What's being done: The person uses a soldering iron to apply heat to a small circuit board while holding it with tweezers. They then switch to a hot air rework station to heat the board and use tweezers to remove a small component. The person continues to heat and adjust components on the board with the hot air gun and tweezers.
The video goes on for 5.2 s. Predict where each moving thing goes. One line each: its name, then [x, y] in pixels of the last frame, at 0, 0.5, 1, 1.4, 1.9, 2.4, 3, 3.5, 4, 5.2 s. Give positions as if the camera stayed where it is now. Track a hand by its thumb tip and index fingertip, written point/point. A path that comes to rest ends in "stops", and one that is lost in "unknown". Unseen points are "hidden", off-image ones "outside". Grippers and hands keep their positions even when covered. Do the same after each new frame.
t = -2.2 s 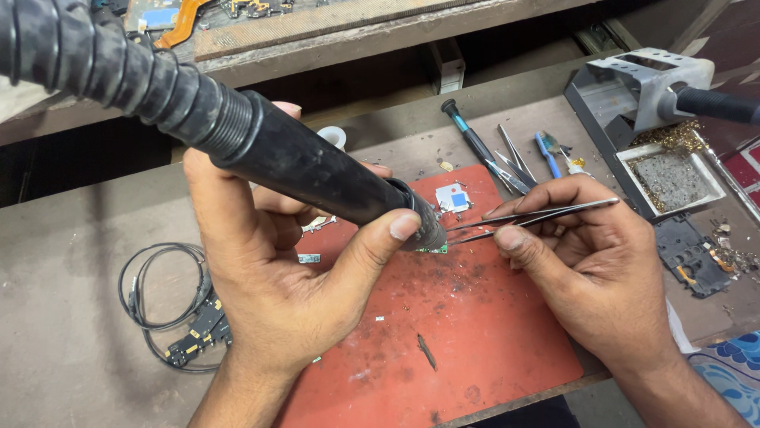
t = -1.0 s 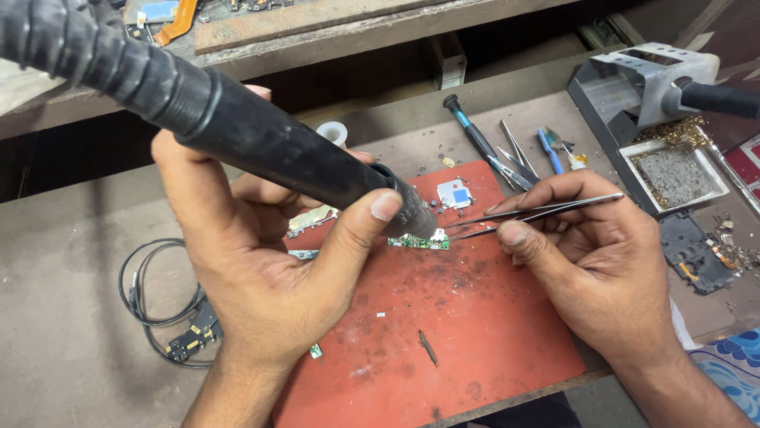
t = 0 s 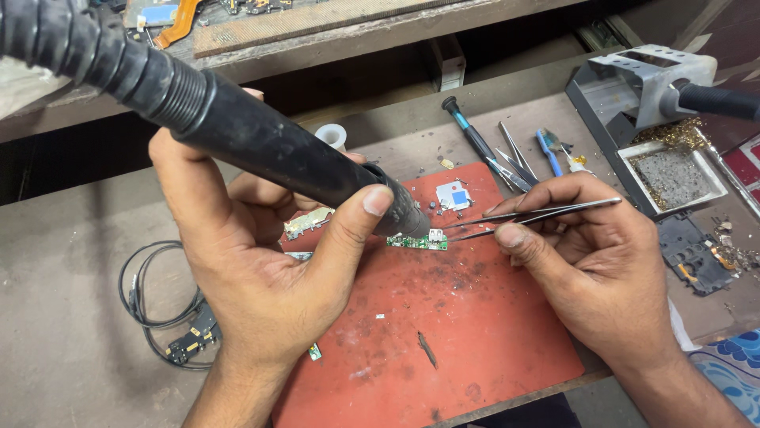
black hot air gun: [280, 149] [308, 163] [292, 157] [282, 150] [277, 147] [315, 162] [325, 164] [321, 163] [310, 155] [316, 158]
left hand: [372, 187]/[246, 117] [399, 203]/[276, 120] [387, 196]/[261, 121] [375, 185]/[244, 117] [370, 185]/[237, 114] [404, 208]/[273, 96] [420, 221]/[272, 76] [415, 215]/[268, 80] [406, 207]/[251, 67] [411, 206]/[262, 69]

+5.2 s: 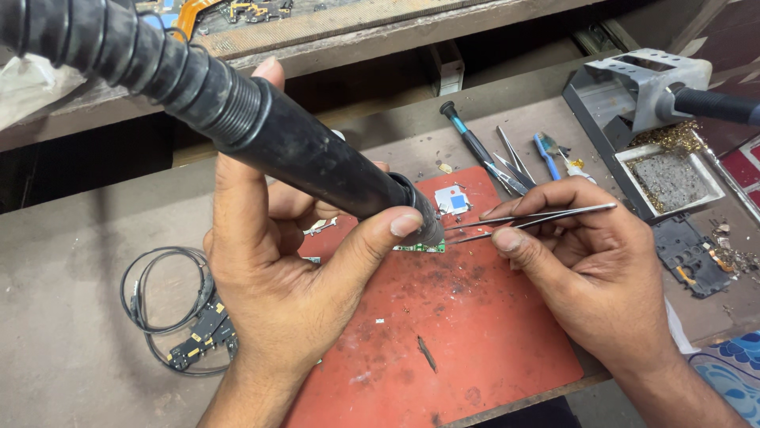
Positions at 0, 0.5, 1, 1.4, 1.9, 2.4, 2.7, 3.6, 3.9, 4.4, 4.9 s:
black hot air gun: [315, 162] [295, 150] [280, 142] [287, 147] [290, 149] [286, 146] [275, 141] [266, 137] [260, 134] [262, 140] [261, 141]
metal tweezers: [531, 219] [533, 218] [553, 211] [565, 201] [557, 199] [583, 201] [540, 231] [547, 221] [553, 217] [525, 202] [515, 198]
small green circuit board: [417, 247] [417, 247] [417, 247] [417, 247] [417, 247] [417, 247] [417, 247] [433, 240] stops
silver micro USB connector: [435, 237] [435, 237] [445, 217] [466, 194] stops
left hand: [409, 209]/[262, 75] [388, 194]/[237, 72] [374, 186]/[219, 78] [381, 188]/[227, 69] [383, 189]/[227, 64] [380, 189]/[222, 70] [370, 182]/[208, 66] [367, 180]/[202, 63] [364, 174]/[191, 58] [357, 179]/[200, 66] [353, 179]/[201, 70]
right hand: [507, 237]/[514, 210] [510, 236]/[518, 209] [522, 221]/[538, 199] [538, 204]/[556, 190] [533, 205]/[548, 186] [545, 207]/[567, 186] [511, 244]/[532, 204] [521, 231]/[563, 179] [526, 230]/[561, 182] [498, 225]/[506, 185] [494, 216]/[501, 184]

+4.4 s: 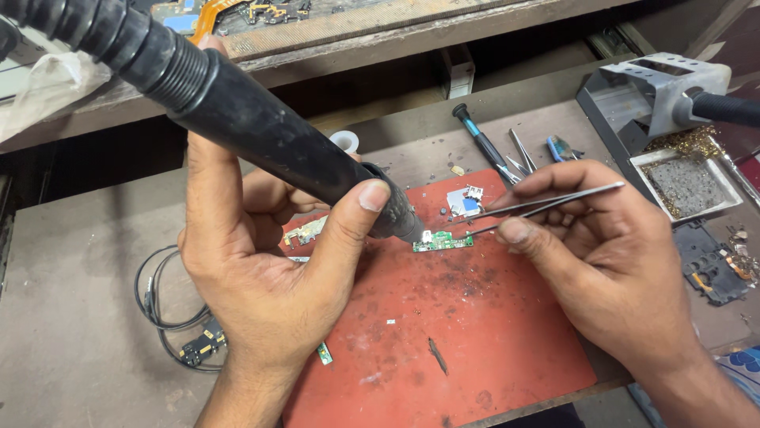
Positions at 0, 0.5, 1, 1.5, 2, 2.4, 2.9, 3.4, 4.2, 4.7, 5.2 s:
black hot air gun: [279, 141] [278, 142] [279, 141] [273, 138] [269, 137] [270, 137] [273, 139] [275, 138] [293, 145] [302, 149] [292, 144]
metal tweezers: [539, 206] [529, 201] [525, 206] [521, 206] [519, 208] stops
left hand: [373, 181]/[221, 68] [368, 180]/[221, 72] [366, 178]/[219, 75] [362, 174]/[211, 72] [359, 174]/[211, 74] [360, 176]/[215, 75] [363, 177]/[213, 75] [364, 175]/[214, 71] [379, 184]/[231, 69] [384, 187]/[236, 65] [379, 186]/[227, 66]
right hand: [512, 229]/[520, 188] [508, 219]/[515, 187] [505, 227]/[513, 190] [502, 229]/[509, 194] [499, 232]/[507, 198] [498, 233]/[504, 200] stops

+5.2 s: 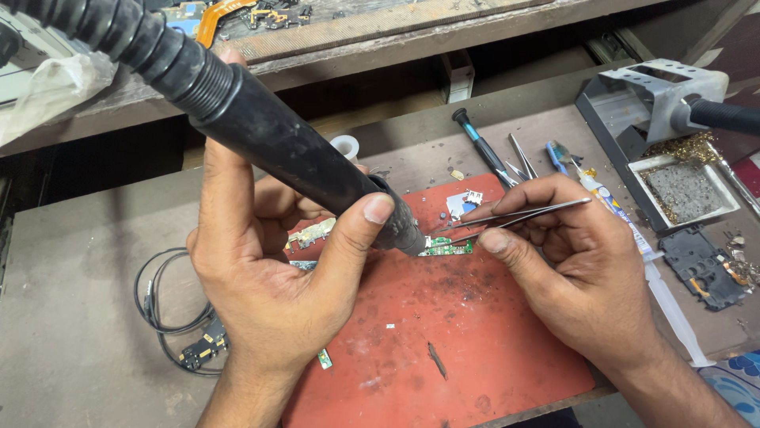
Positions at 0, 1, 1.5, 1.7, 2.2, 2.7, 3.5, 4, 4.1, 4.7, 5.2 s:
black hot air gun: [293, 151] [300, 158] [317, 163] [313, 163] [318, 165] [323, 168] [321, 167] [311, 162] [303, 160] [284, 151] [287, 152]
left hand: [379, 193]/[231, 75] [382, 196]/[233, 74] [398, 204]/[244, 78] [398, 203]/[244, 78] [404, 207]/[247, 80] [405, 213]/[256, 84] [405, 211]/[254, 81] [396, 205]/[240, 82] [389, 201]/[233, 82] [366, 187]/[233, 85] [369, 189]/[236, 85]

